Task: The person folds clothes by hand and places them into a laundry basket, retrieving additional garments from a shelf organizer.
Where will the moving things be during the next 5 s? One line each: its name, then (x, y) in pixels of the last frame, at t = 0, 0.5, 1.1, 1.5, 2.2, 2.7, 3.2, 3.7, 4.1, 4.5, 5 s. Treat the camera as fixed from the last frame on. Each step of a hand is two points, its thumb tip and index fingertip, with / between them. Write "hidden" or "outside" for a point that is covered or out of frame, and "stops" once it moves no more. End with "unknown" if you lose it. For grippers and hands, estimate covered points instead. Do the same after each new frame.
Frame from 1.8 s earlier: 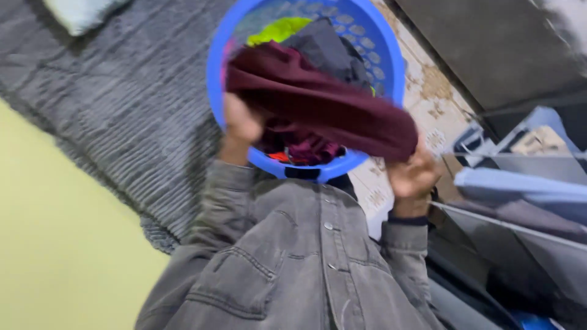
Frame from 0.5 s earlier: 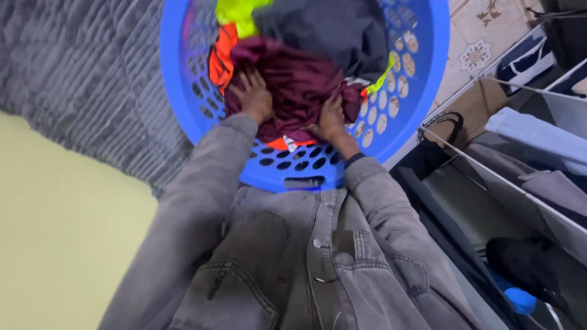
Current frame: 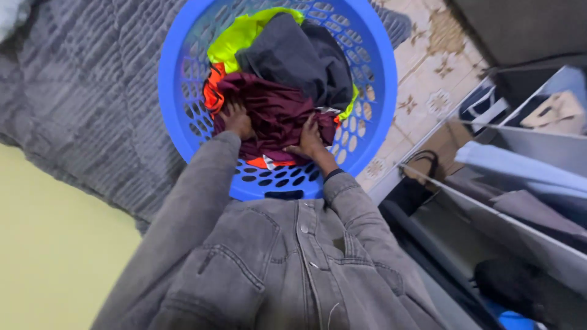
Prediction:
plain dark maroon garment: (273, 117) (272, 129) (256, 131) stops
left hand: (262, 135)/(241, 89) (252, 131)/(234, 90) (298, 163)/(298, 154) (392, 214)/(395, 204) outside outside outside outside outside outside outside
right hand: (282, 149)/(316, 107) (318, 121)/(327, 116) (347, 195)/(340, 183) (370, 211)/(366, 198) (566, 248)/(555, 233) (577, 227)/(564, 215) outside outside outside outside outside

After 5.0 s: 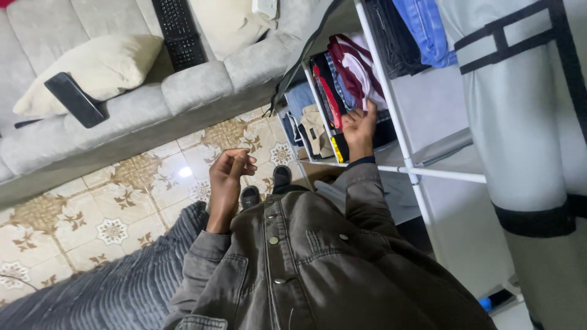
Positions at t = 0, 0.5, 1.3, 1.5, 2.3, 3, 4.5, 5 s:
maroon and white striped jersey: (356, 72) (334, 88) (234, 231) (225, 257) outside outside outside outside
left hand: (243, 154)/(249, 154) (244, 157)/(253, 152) (149, 249)/(187, 225) (155, 286)/(178, 259) outside outside outside outside
right hand: (372, 97)/(366, 109) (374, 111)/(361, 104) (282, 225)/(278, 223) (264, 253)/(266, 253) outside outside outside outside

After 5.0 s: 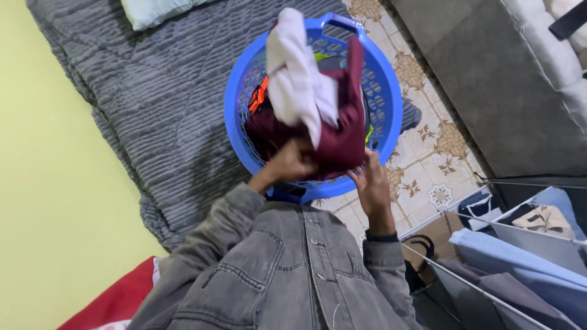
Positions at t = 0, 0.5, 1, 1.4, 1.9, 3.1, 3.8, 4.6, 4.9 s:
maroon and white striped jersey: (316, 101) (340, 152) (348, 154) (335, 121) (328, 134) (302, 141) (302, 132) (313, 138) (324, 124)
left hand: (318, 168)/(322, 159) (294, 139)/(294, 130) (323, 143)/(325, 150) (295, 93)/(314, 88) (299, 125)/(317, 122) (282, 163)/(283, 153) (290, 141)/(287, 119) (317, 152)/(313, 147) (321, 103)/(321, 100)
right hand: (371, 156)/(354, 149) (360, 170)/(362, 151) (379, 179)/(379, 163) (386, 171)/(389, 162) (340, 165)/(351, 151) (332, 170)/(332, 164) (326, 175)/(335, 161) (342, 178)/(344, 175) (347, 168)/(338, 173)

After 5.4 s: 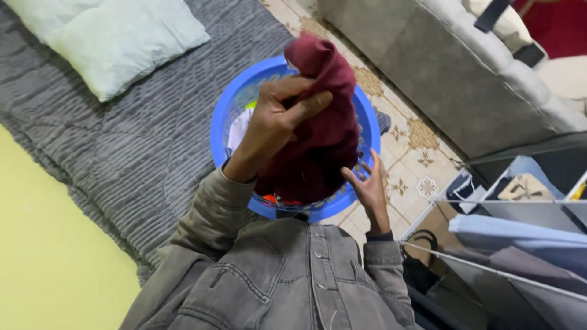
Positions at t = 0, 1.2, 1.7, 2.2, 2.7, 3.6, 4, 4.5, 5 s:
maroon and white striped jersey: (312, 124) (309, 156) (305, 162) (315, 166) (352, 170) (334, 169) (336, 187) (312, 170) (310, 167)
left hand: (325, 98)/(328, 93) (318, 191)/(322, 178) (325, 179)/(329, 179) (320, 192)/(316, 162) (292, 143)/(280, 123) (311, 157)/(315, 147) (274, 151)/(283, 139) (304, 174)/(311, 167) (321, 182)/(332, 173)
right hand: (344, 170)/(370, 150) (345, 171)/(332, 145) (318, 208)/(335, 174) (364, 185)/(358, 175) (447, 181)/(433, 162) (409, 191)/(397, 172) (446, 188)/(438, 178) (377, 182)/(376, 175) (324, 198)/(335, 173)

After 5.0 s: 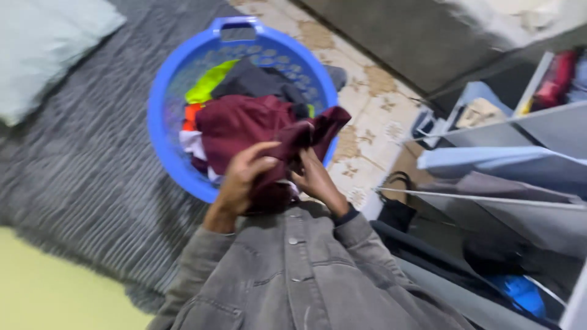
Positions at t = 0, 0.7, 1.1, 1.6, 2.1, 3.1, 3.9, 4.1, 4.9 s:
maroon and white striped jersey: (261, 147) (259, 156) (247, 146) (279, 145) (274, 147) (282, 151) (287, 152) (282, 154) (270, 148)
left hand: (274, 162)/(284, 147) (287, 177)/(301, 151) (185, 120)/(186, 101) (222, 130)/(220, 130) (245, 167)/(236, 162) (259, 163)/(262, 152) (285, 158)/(291, 146) (238, 135)/(239, 124) (225, 170)/(215, 160)
right hand: (288, 172)/(292, 144) (303, 151)/(296, 147) (329, 136)/(321, 127) (369, 102)/(355, 103) (308, 147)/(311, 127) (295, 160)/(292, 154) (296, 173)/(290, 167) (318, 154)/(316, 142) (314, 156)/(313, 142)

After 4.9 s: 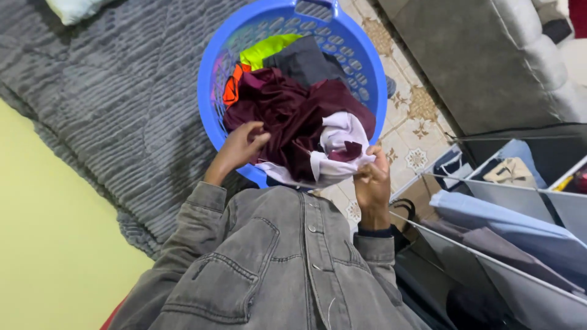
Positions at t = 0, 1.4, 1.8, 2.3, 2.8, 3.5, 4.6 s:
maroon and white striped jersey: (321, 138) (344, 135) (357, 142) (342, 145) (345, 141) (345, 147) (338, 163)
left hand: (268, 138)/(262, 125) (336, 150)/(331, 164) (334, 168)/(319, 174) (332, 145)/(330, 132) (322, 102)/(322, 93) (353, 161)/(350, 160) (336, 166)/(335, 162)
right hand: (361, 164)/(367, 152) (378, 163)/(368, 163) (402, 161)/(400, 151) (369, 163)/(358, 153) (365, 196)/(363, 157) (343, 167)/(342, 157) (341, 183)/(337, 172)

